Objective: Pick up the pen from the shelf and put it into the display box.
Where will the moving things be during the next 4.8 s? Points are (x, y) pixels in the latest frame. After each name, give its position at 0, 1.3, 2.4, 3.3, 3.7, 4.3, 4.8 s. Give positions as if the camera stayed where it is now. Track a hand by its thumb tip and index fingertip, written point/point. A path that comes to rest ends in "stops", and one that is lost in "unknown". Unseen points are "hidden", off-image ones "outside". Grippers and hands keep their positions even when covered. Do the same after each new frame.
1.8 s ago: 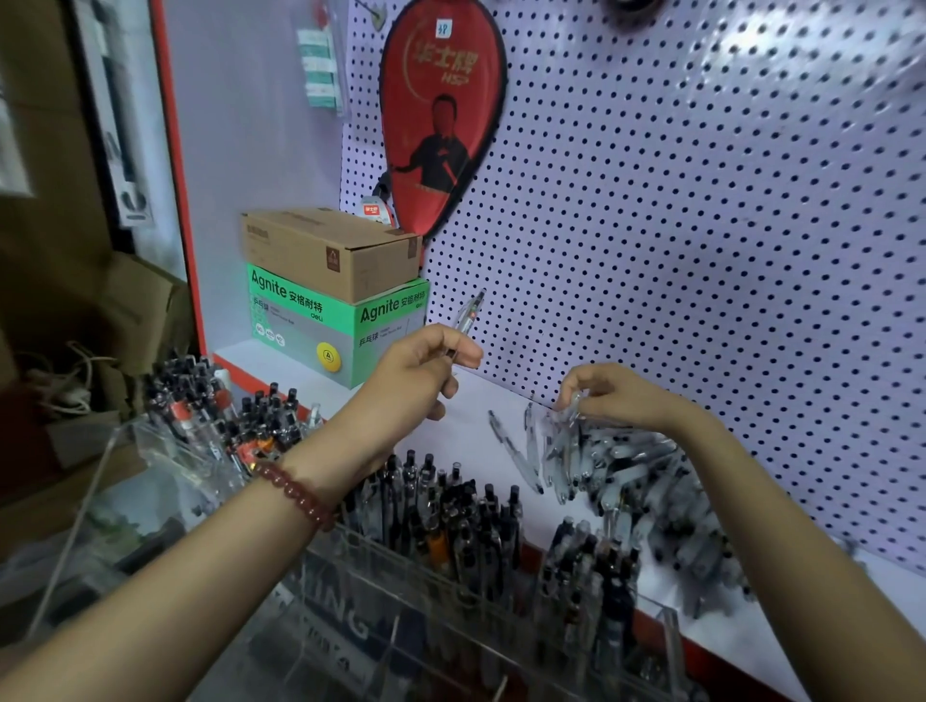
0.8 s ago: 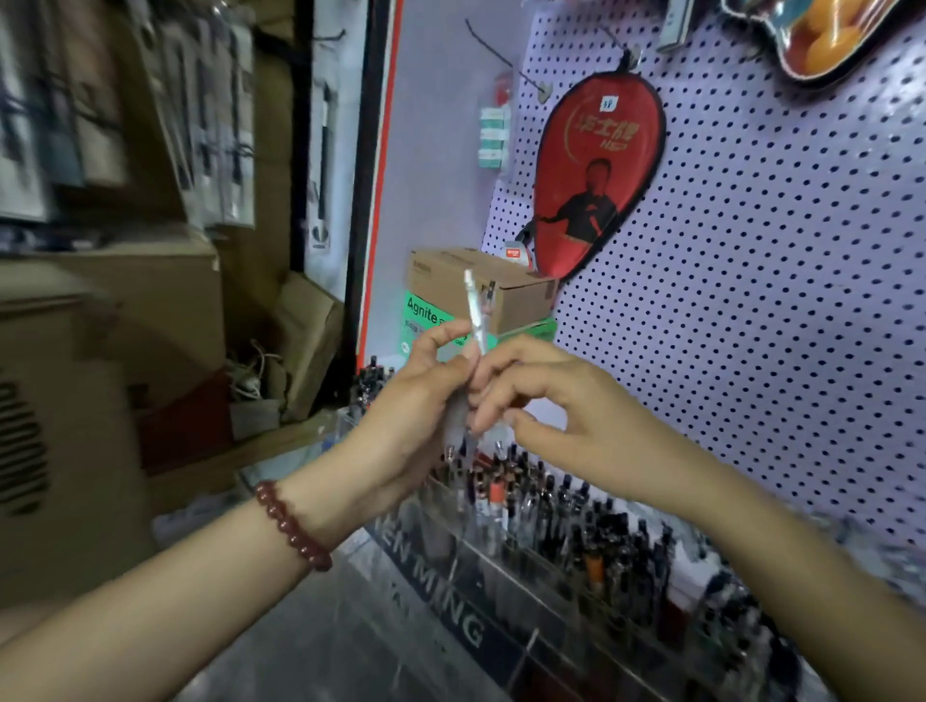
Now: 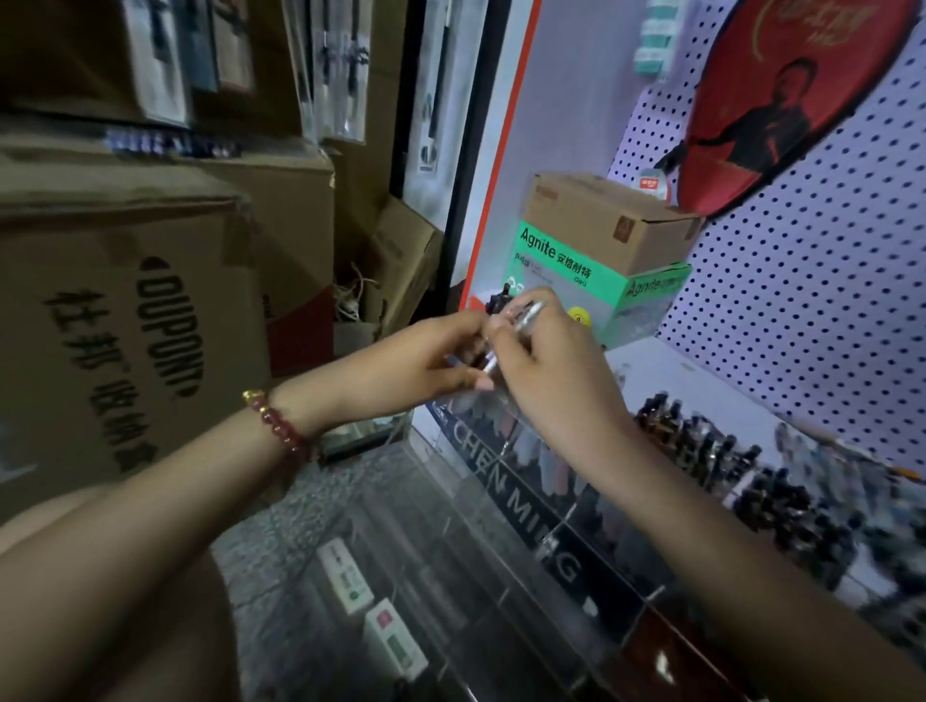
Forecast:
clear pen with black refill: (776, 469) (776, 469) (776, 469) (767, 344) (757, 330) (816, 301) (562, 346)
clear pen with gray clicker: hidden hidden hidden (854, 463) (815, 439) outside (602, 325)
left hand: (497, 373)/(498, 348) (438, 407)/(451, 393) (762, 351)/(777, 373) (785, 360)/(796, 383) (771, 337)/(778, 362) (820, 319)/(865, 345) (530, 378)/(516, 426)
right hand: (497, 304)/(505, 312) (446, 438)/(435, 398) (822, 444)/(800, 451) (831, 354)/(816, 405) (779, 454)/(815, 463) (898, 314)/(906, 334) (556, 309)/(541, 355)

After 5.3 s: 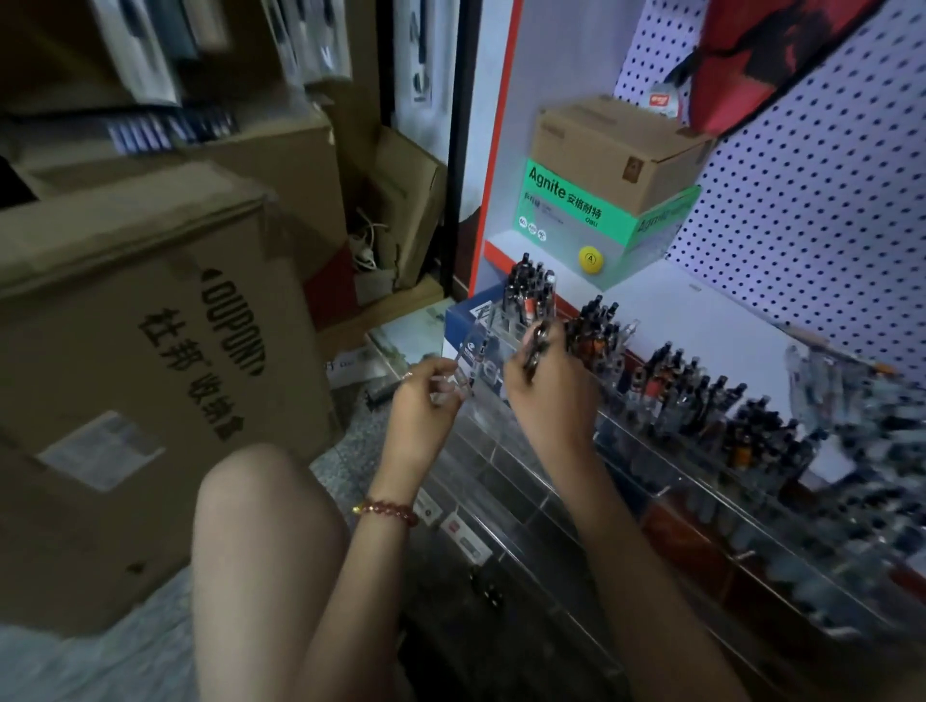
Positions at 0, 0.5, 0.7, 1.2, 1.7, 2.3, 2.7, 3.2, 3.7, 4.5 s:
clear pen with black refill: (534, 346) (503, 394) (494, 389) hidden hidden hidden hidden hidden hidden hidden
clear pen with gray clicker: (540, 349) (509, 395) (502, 389) hidden hidden hidden hidden hidden hidden hidden
left hand: (460, 391)/(458, 368) (452, 390)/(467, 353) (460, 402)/(473, 358) (474, 384)/(474, 350) (467, 376)/(462, 355) (473, 370)/(492, 379) (464, 382)/(482, 368) (449, 386)/(465, 363) (458, 392)/(475, 367) (462, 373)/(454, 362)
right hand: (520, 347)/(542, 323) (487, 391)/(501, 398) (479, 397)/(492, 392) (497, 380)/(497, 387) (496, 376)/(497, 384) (492, 382)/(514, 364) (488, 385)/(489, 371) (495, 389)/(503, 365) (479, 397)/(493, 354) (488, 389)/(494, 352)

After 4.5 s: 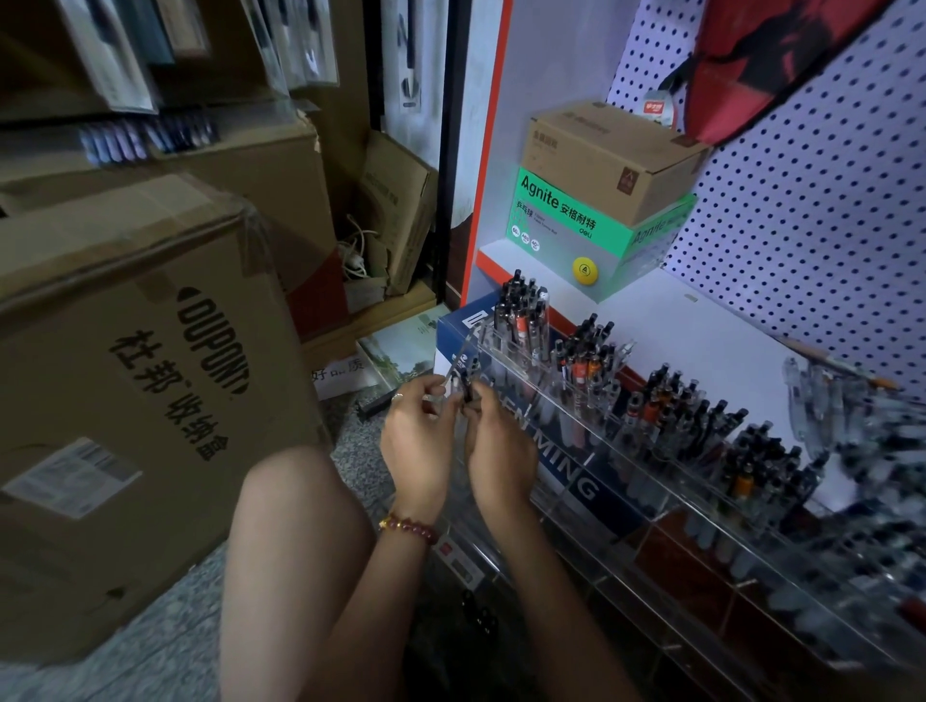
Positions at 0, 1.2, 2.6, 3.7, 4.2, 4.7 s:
clear pen with black grip: hidden hidden (786, 380) (809, 301) (820, 299) (875, 233)
silver pen with gray grip: hidden hidden hidden (811, 407) (823, 380) (921, 273)
left hand: (453, 393)/(444, 381) (456, 396)/(436, 385) (790, 365)/(817, 378) (779, 328)/(798, 316) (785, 327)/(813, 314) (827, 288)/(851, 280)
right hand: (480, 409)/(486, 370) (489, 418)/(493, 377) (778, 384)/(825, 394) (788, 404)/(814, 395) (809, 378)/(839, 380) (876, 318)/(921, 319)

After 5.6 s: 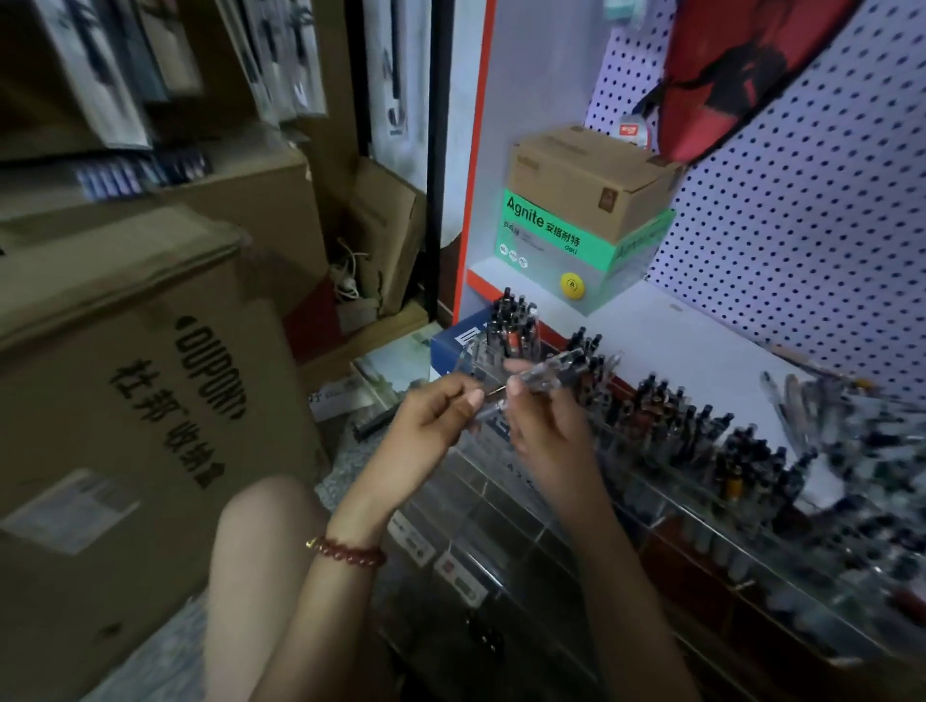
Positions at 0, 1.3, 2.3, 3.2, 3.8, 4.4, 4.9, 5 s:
clear pen with black grip: (524, 379) (464, 406) hidden hidden hidden hidden hidden hidden
silver pen with gray grip: (535, 382) (470, 409) hidden hidden hidden hidden hidden hidden
left hand: (484, 388)/(488, 414) (440, 424)/(458, 383) (430, 427)/(461, 402) (424, 438)/(456, 421) (425, 425)/(459, 415) (431, 423)/(463, 417) (429, 439)/(456, 423) (431, 439)/(458, 423)
right hand: (504, 378)/(503, 369) (458, 410)/(473, 410) (498, 447)/(487, 442) (472, 439)/(478, 403) (505, 452)/(492, 443) (492, 437)/(492, 409) (484, 428)/(485, 402) (486, 430)/(485, 401)

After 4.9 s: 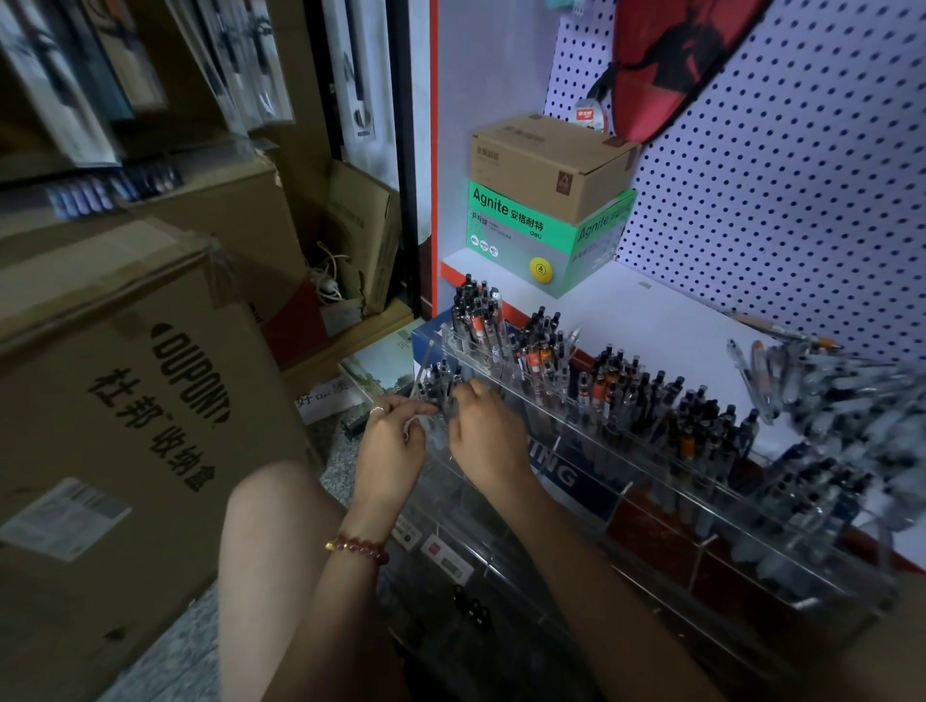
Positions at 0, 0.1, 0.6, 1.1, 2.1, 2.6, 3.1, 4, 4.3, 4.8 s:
left hand: (405, 425)/(431, 408) (407, 425)/(433, 408) (411, 426)/(435, 409) (411, 429)/(435, 413) (409, 402)/(424, 389) (433, 400)/(446, 379) (452, 376)/(450, 370) (433, 406)/(429, 402) (443, 389)/(431, 383) (443, 391)/(444, 374)
right hand: (458, 411)/(459, 387) (459, 412)/(458, 386) (453, 414)/(443, 377) (450, 417)/(442, 380) (455, 427)/(445, 377) (479, 444)/(463, 405) (491, 458)/(468, 424) (490, 455)/(469, 431) stops

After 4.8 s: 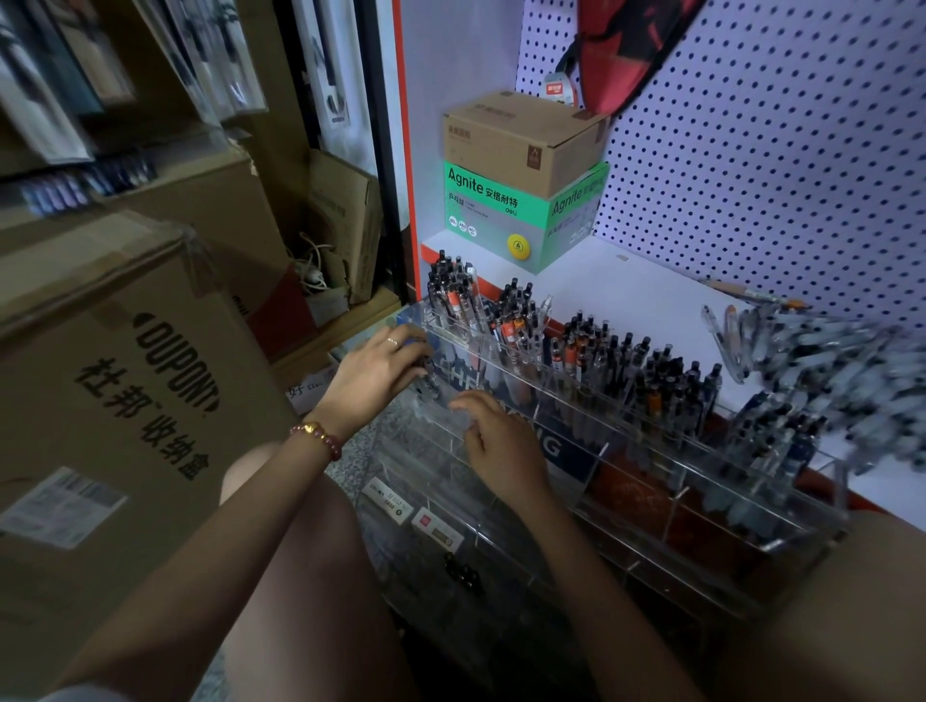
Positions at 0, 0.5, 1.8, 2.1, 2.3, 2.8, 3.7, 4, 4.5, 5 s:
slim clear pen with dark grip: (718, 340) (718, 340) (720, 312) (719, 259) (709, 236) (698, 234) (615, 217) (495, 290) (441, 340) (433, 364)
pen with orange band: (732, 339) (732, 339) (732, 339) (732, 339) (732, 339) (714, 341) (642, 223) (495, 300) (442, 349) (440, 371)
left hand: (424, 366)/(425, 349) (416, 390)/(424, 345) (690, 301)/(702, 306) (707, 280)/(699, 254) (690, 265)/(706, 262) (676, 263)/(685, 269) (602, 258)/(620, 258) (468, 327)/(481, 323) (413, 411)/(422, 374) (414, 416)/(415, 373)
right hand: (473, 425)/(451, 405) (494, 410)/(469, 416) (718, 310)/(745, 327) (725, 241)/(720, 266) (711, 233)/(699, 247) (690, 333)/(706, 326) (620, 242)/(621, 220) (483, 280)/(478, 287) (429, 339)/(450, 376) (432, 362)/(449, 371)

